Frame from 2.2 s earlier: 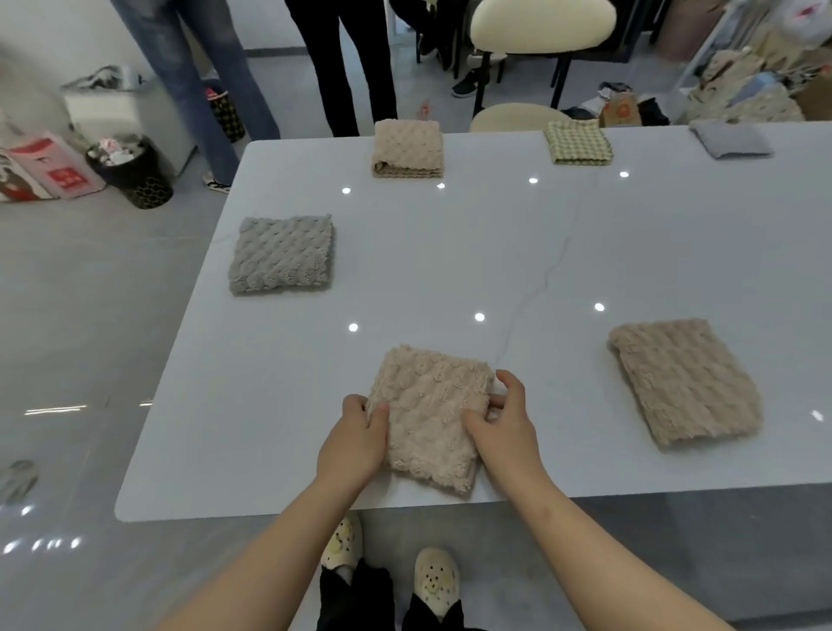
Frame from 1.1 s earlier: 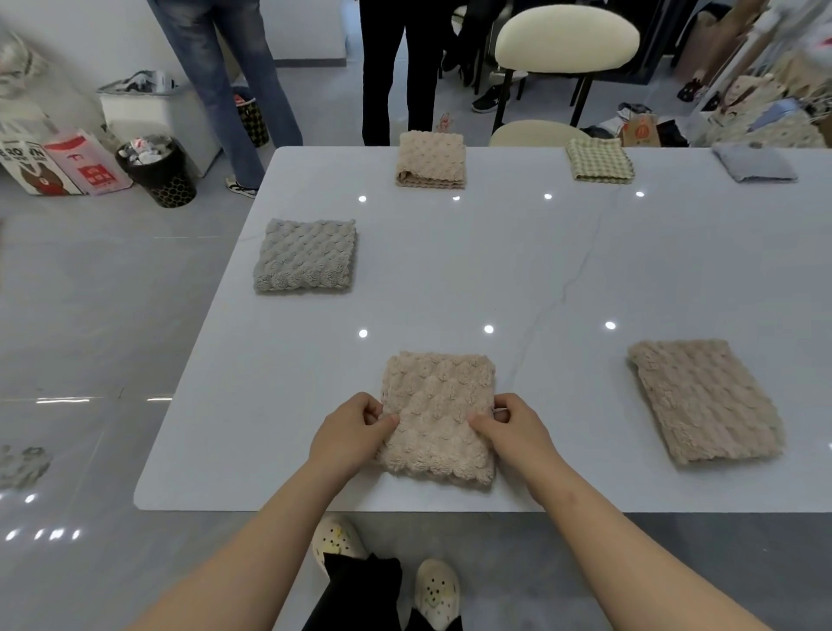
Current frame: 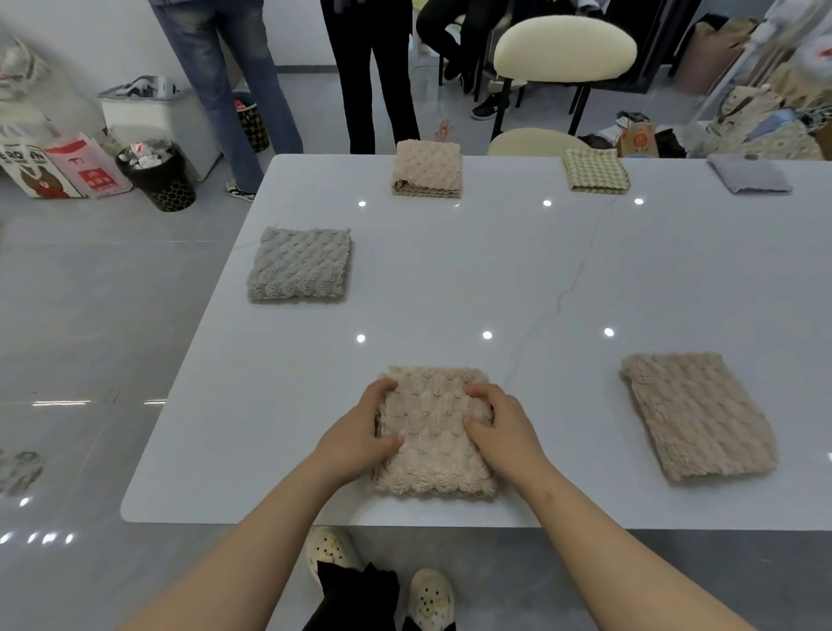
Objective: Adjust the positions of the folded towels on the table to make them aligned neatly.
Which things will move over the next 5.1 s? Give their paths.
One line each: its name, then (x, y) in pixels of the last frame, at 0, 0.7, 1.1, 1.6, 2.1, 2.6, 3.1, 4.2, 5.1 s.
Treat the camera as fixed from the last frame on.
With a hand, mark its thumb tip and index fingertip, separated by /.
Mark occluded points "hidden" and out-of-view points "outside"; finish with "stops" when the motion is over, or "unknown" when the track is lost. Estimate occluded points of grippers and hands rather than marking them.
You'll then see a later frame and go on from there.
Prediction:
beige textured towel: (433, 429) (436, 424) (437, 428) (409, 423) stops
beige textured towel: (699, 415) (699, 415) (699, 415) (699, 415) (699, 415) (705, 417) (707, 421) (691, 440) (696, 403)
left hand: (404, 431)/(399, 379) (399, 415)/(407, 375) (404, 394)/(407, 377) (524, 362)/(532, 336) (652, 376)/(641, 354) (677, 399)/(644, 364) (671, 411)/(647, 367) (654, 410)/(662, 387) (650, 389)/(661, 356)
right hand: (466, 412)/(460, 382) (463, 412)/(461, 373) (472, 398)/(466, 377) (576, 373)/(566, 352) (684, 374)/(662, 362) (691, 381)/(665, 368) (695, 384)/(667, 368) (709, 382)/(687, 338) (725, 375)/(717, 355)

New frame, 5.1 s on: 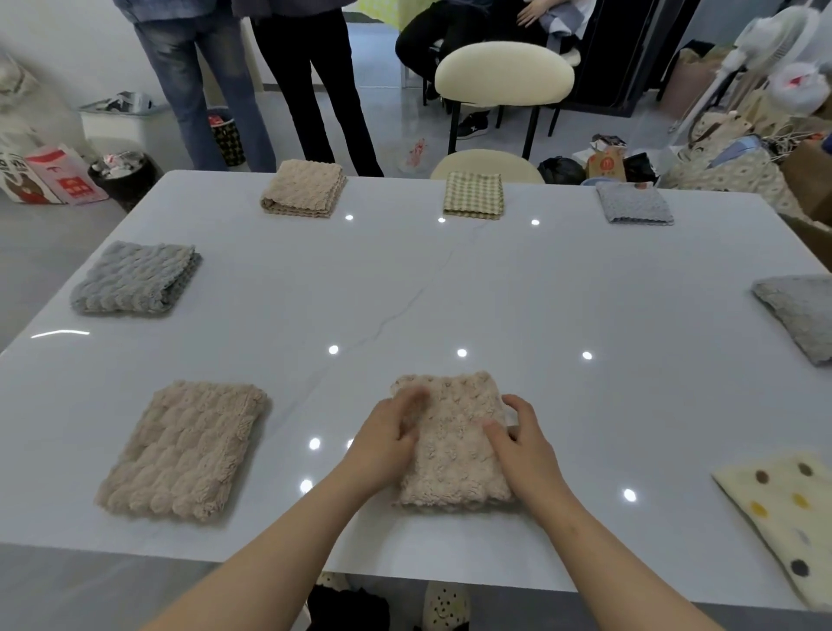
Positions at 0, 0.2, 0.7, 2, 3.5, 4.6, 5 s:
beige textured towel: (451, 441) (453, 444) (458, 459) (468, 463) stops
cream polka-dot towel: (788, 519) (788, 519) (788, 519) (788, 519) (687, 522) (655, 508) (656, 476)
left hand: (414, 423)/(434, 389) (441, 456)/(444, 418) (443, 487)/(423, 410) (483, 427)/(486, 407) (697, 468)/(666, 453) (700, 438)/(693, 420) (666, 436)/(666, 427)
right hand: (483, 413)/(491, 391) (483, 437)/(479, 393) (486, 470)/(480, 429) (525, 430)/(514, 412) (723, 453)/(730, 458) (716, 456)/(732, 466) (723, 451)/(758, 465)

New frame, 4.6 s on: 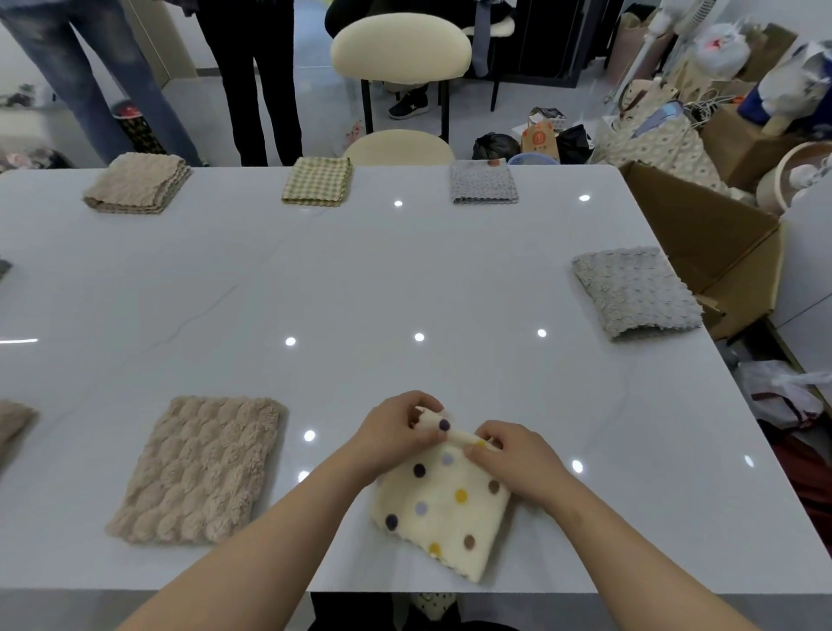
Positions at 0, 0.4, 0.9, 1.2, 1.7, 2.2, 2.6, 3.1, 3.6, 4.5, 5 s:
cream polka-dot towel: (442, 496) (453, 462) (465, 463) (463, 458) (464, 462) (470, 468) (469, 465) (478, 469) (522, 478) (513, 472) (513, 472)
left hand: (446, 426)/(447, 409) (423, 426)/(431, 416) (412, 432)/(397, 420) (415, 422)/(413, 389) (443, 494)/(441, 414) (450, 494)/(438, 408) (437, 454)/(426, 408) (449, 453)/(441, 410) (498, 464)/(487, 418) (555, 402)/(553, 373) (599, 393)/(589, 368)
right hand: (465, 444)/(473, 454) (475, 437)/(499, 450) (488, 430)/(496, 422) (493, 441)/(502, 422) (500, 463)/(495, 446) (507, 460)/(506, 451) (501, 454)/(500, 429) (516, 455)/(515, 431) (560, 459)/(560, 426) (617, 409)/(597, 383) (665, 384)/(642, 365)

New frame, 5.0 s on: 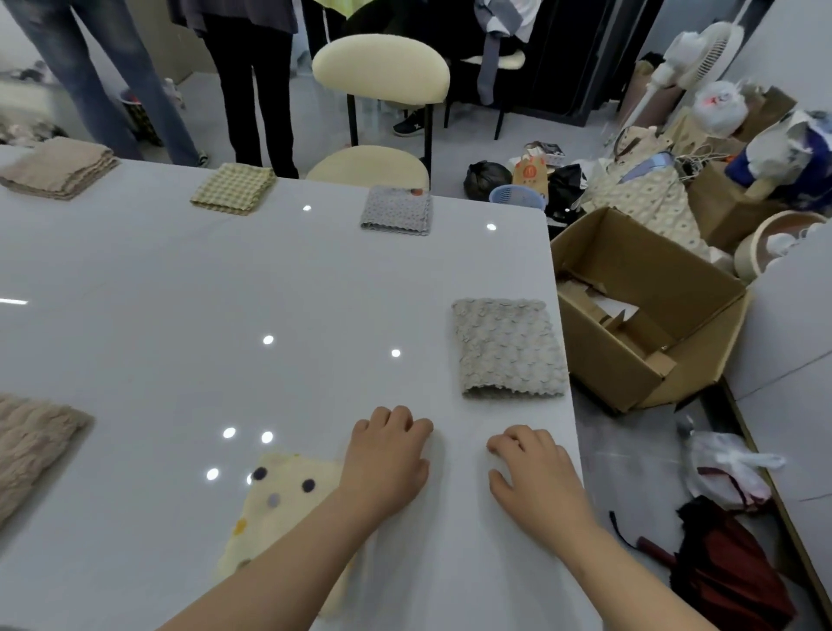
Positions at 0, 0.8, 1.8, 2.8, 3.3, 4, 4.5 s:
light gray textured towel: (508, 346) (508, 346) (494, 364) (473, 351) (466, 352) (459, 345) (455, 346)
left hand: (421, 453)/(424, 423) (484, 396)/(456, 399) (463, 347)/(435, 365) (464, 385)/(432, 390) (458, 369)/(448, 408) (463, 369)/(443, 386) (452, 375)/(422, 385)
right hand: (490, 455)/(480, 429) (564, 372)/(547, 375) (475, 334)/(447, 329) (457, 314)/(470, 307) (458, 315)/(461, 315) (464, 313)/(465, 314) (463, 314)/(454, 314)

